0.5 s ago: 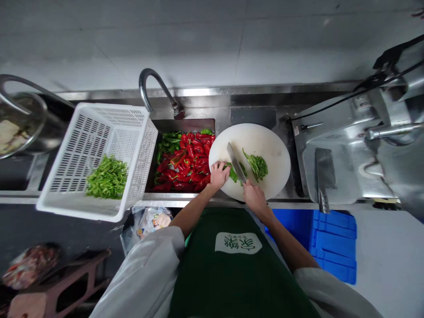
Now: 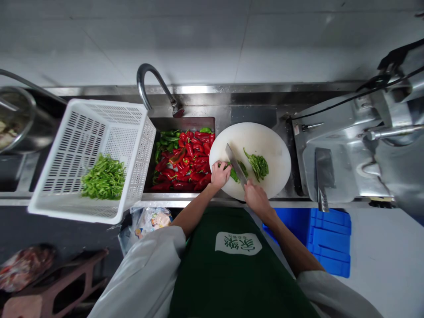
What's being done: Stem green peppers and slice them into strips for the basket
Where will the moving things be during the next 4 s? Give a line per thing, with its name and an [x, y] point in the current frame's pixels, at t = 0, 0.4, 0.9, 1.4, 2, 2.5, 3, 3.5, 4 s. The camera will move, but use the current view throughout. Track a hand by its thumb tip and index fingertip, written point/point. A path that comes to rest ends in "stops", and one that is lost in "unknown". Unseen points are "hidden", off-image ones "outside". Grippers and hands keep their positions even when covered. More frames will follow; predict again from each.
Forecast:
cleaver with black handle: [237, 165] [237, 163] [232, 164] [242, 168] [248, 168] [246, 173] [248, 177] [249, 183] [253, 186]
left hand: [229, 169]/[232, 167] [229, 169]/[231, 167] [228, 167]/[229, 167] [234, 173]/[235, 172] [228, 173]/[230, 171] [231, 179]/[233, 176] [236, 177]/[237, 177] stops
right hand: [245, 185]/[244, 184] [246, 184]/[246, 183] [240, 182]/[240, 181] [251, 187]/[252, 188] [256, 186]/[257, 187] [258, 193]/[259, 194] [261, 201]/[261, 199] [265, 205]/[265, 205] [270, 208]/[269, 208]

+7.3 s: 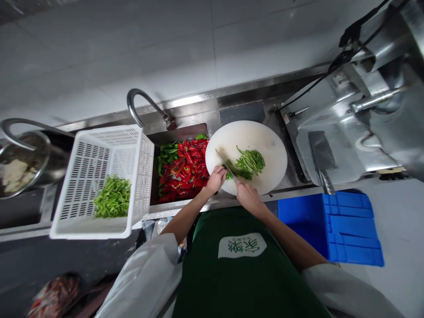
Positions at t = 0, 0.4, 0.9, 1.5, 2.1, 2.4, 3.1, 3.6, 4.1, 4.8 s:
cleaver with black handle: [227, 167] [226, 165] [225, 160] [234, 165] [230, 164] [233, 166] [237, 168] stops
flattened green pepper pieces: [228, 174] [227, 175] [227, 175] [233, 177] [234, 177] [234, 178] [236, 175] stops
left hand: [226, 172]/[229, 174] [226, 173]/[228, 174] [225, 173]/[227, 174] [232, 176]/[233, 176] [233, 177]/[236, 177] [232, 177]/[236, 177] [235, 176]/[238, 175] stops
right hand: [241, 187]/[239, 185] [238, 185]/[237, 184] [235, 183]/[234, 182] [244, 183]/[245, 184] [242, 184]/[242, 184] [243, 186]/[244, 186] [249, 186]/[250, 186] stops

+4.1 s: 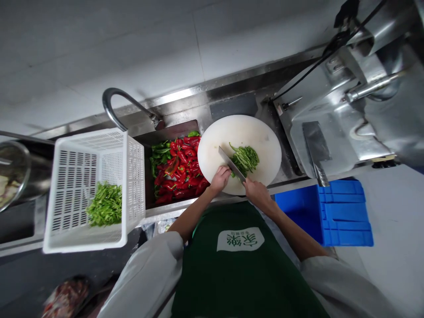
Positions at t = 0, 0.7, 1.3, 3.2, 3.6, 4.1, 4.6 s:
cleaver with black handle: [232, 165] [231, 165] [235, 165] [222, 163] stops
bunch of whole green peppers: hidden hidden hidden [166, 163] [183, 174] [183, 179] [181, 182]
left hand: [231, 173]/[234, 172] [230, 174]/[233, 174] [230, 174]/[233, 174] [166, 161]/[169, 160] [177, 173]/[187, 171] [179, 173]/[183, 175] [176, 176]/[180, 180]

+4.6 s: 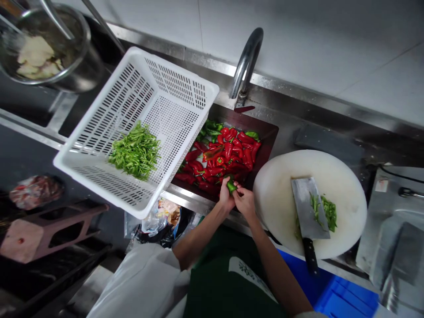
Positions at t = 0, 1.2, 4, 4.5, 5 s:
bunch of whole green peppers: [231, 186] outside [162, 227] [188, 208] [179, 222]
left hand: [230, 176]/[232, 184] outside [171, 224]/[168, 226] [192, 202]/[192, 202] [184, 245]/[184, 207]
right hand: [234, 191]/[233, 196] outside [181, 172]/[181, 167] [206, 165]/[205, 165] [178, 200]/[182, 206]

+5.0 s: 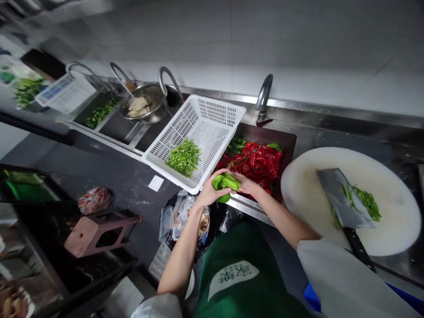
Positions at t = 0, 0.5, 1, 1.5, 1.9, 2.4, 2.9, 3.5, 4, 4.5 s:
bunch of whole green peppers: [225, 185] [149, 243] [124, 259] [133, 253] [137, 249] [131, 256] [127, 259] [133, 264] [133, 259] [122, 261]
left hand: [233, 189]/[229, 171] [149, 241]/[149, 226] [114, 259]/[119, 244] [123, 254]/[127, 242] [130, 247]/[136, 241] [123, 255]/[127, 242] [118, 257]/[126, 245] [120, 264]/[127, 250] [120, 260]/[132, 249] [111, 262]/[122, 253]
right hand: [223, 172]/[224, 181] [150, 249]/[162, 241] [130, 253]/[141, 250] [143, 245]/[148, 251] [148, 242]/[153, 246] [133, 247]/[150, 250] [133, 257]/[150, 259] [138, 263]/[144, 261] [139, 255]/[143, 257] [149, 230]/[148, 229]

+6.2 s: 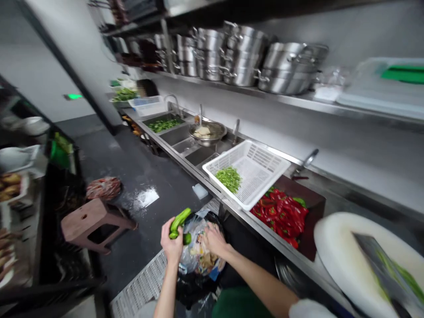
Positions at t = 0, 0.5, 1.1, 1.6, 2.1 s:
cleaver with black handle: [384, 274] [384, 274] [390, 259] [407, 275] [395, 272]
bunch of whole green peppers: [180, 226] [198, 245] [304, 223] [349, 229] [358, 250]
left hand: [180, 225]/[175, 218] [198, 239]/[191, 240] [307, 216]/[296, 213] [353, 221]/[342, 218] [361, 249]/[350, 242]
right hand: [200, 235]/[199, 234] [337, 286]/[328, 279] [418, 311]/[412, 300] outside [415, 307]/[403, 291]

